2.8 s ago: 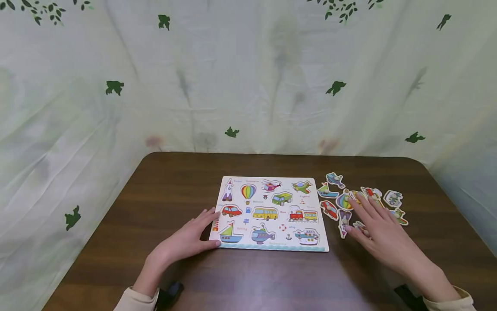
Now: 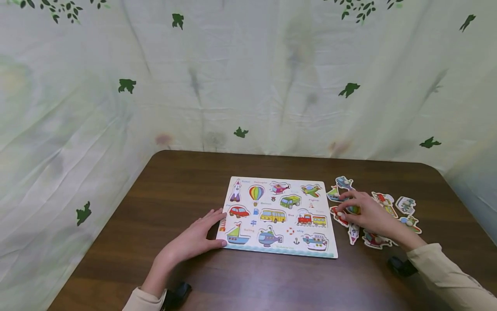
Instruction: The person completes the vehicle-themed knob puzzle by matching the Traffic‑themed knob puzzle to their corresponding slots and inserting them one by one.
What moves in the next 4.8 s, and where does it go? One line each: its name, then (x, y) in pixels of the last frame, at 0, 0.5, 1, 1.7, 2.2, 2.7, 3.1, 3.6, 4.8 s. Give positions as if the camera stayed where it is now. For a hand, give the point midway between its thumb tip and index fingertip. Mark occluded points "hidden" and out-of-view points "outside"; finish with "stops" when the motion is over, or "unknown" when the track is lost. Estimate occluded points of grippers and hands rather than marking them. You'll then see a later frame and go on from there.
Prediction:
red car puzzle piece: (340, 216) (344, 214) (336, 213) (308, 208) (287, 205) (273, 203) (264, 203) (255, 205) (240, 212)
right hand: (331, 215) (336, 213) (327, 212) (299, 208) (278, 206) (265, 203) (256, 202) (246, 203) (229, 211)

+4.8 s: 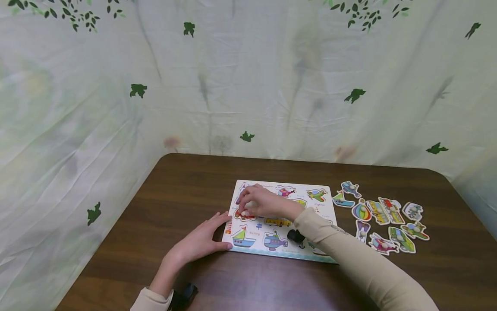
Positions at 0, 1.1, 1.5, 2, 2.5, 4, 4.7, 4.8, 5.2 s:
right hand: (235, 213) (242, 208) (251, 204) (268, 201) (294, 204) (368, 228) (377, 236) (377, 238) (377, 247)

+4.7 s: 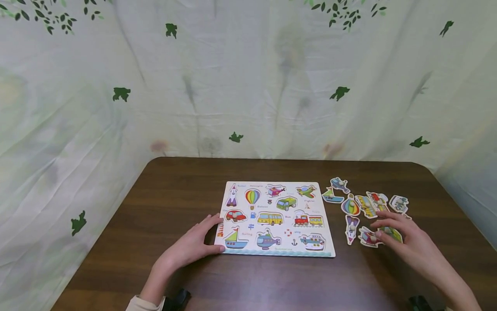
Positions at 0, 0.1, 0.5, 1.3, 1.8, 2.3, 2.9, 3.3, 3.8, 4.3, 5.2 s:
pink helicopter puzzle piece: (370, 238) (370, 238) (370, 238) (369, 240) (372, 239) (368, 237) (360, 234) (354, 233) (344, 234) (335, 225) (312, 205)
right hand: (365, 230) (366, 232) (366, 241) (363, 241) (366, 240) (362, 237) (352, 235) (347, 235) (337, 235) (328, 227) (305, 206)

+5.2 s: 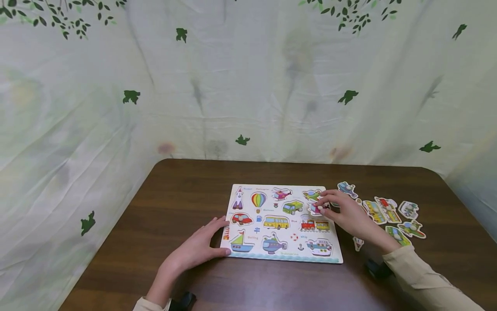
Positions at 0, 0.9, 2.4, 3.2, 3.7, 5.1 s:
pink helicopter puzzle piece: (319, 209) (298, 195) (283, 195) stops
right hand: (312, 210) (291, 195) (274, 195) (276, 196) (288, 192) (337, 185)

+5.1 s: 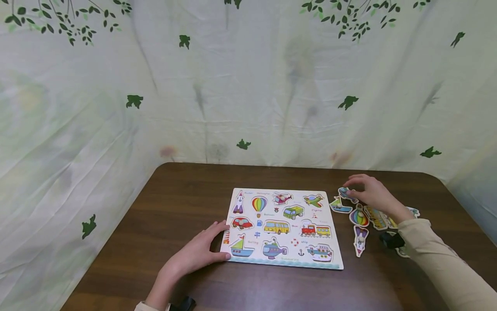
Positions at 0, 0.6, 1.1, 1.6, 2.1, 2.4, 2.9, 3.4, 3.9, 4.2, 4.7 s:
blue submarine puzzle piece: (347, 194) (347, 193) (347, 193) (347, 194) (344, 192) (337, 196) (331, 205) (321, 218) (311, 226) (306, 228) (298, 234)
right hand: (337, 190) (340, 193) (340, 192) (342, 193) (338, 192) (332, 195) (326, 206) (316, 219) (307, 225) (301, 228) (292, 233)

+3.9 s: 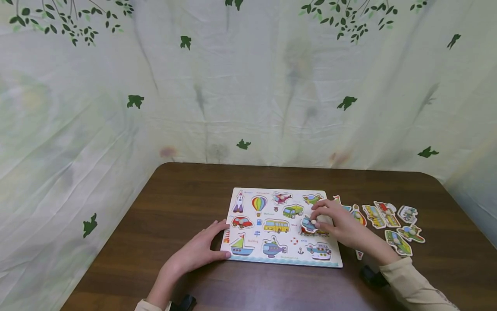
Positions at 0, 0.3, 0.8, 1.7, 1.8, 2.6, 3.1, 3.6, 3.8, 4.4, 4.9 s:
blue submarine puzzle piece: (311, 225) (305, 226) (297, 232) (279, 244) (279, 245) (273, 248) stops
right hand: (306, 224) (300, 227) (292, 232) (275, 243) (274, 244) (267, 247) (266, 247) (283, 237) (292, 234) (318, 228) (338, 238)

